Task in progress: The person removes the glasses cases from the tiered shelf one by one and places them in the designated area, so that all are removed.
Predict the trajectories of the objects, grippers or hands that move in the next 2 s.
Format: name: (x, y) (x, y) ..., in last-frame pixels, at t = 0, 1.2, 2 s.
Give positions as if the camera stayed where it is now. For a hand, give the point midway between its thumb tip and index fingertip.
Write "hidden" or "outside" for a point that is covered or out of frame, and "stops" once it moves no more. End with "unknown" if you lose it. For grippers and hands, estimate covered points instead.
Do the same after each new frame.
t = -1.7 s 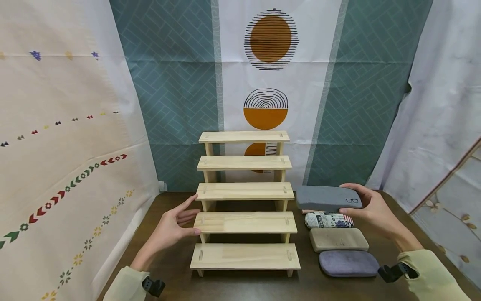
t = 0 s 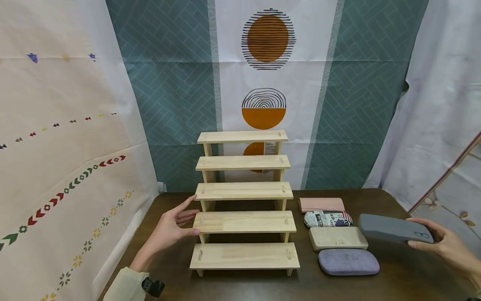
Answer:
gray glasses case: (395, 229) (407, 243) hidden
right hand: (404, 228) (414, 242) unknown

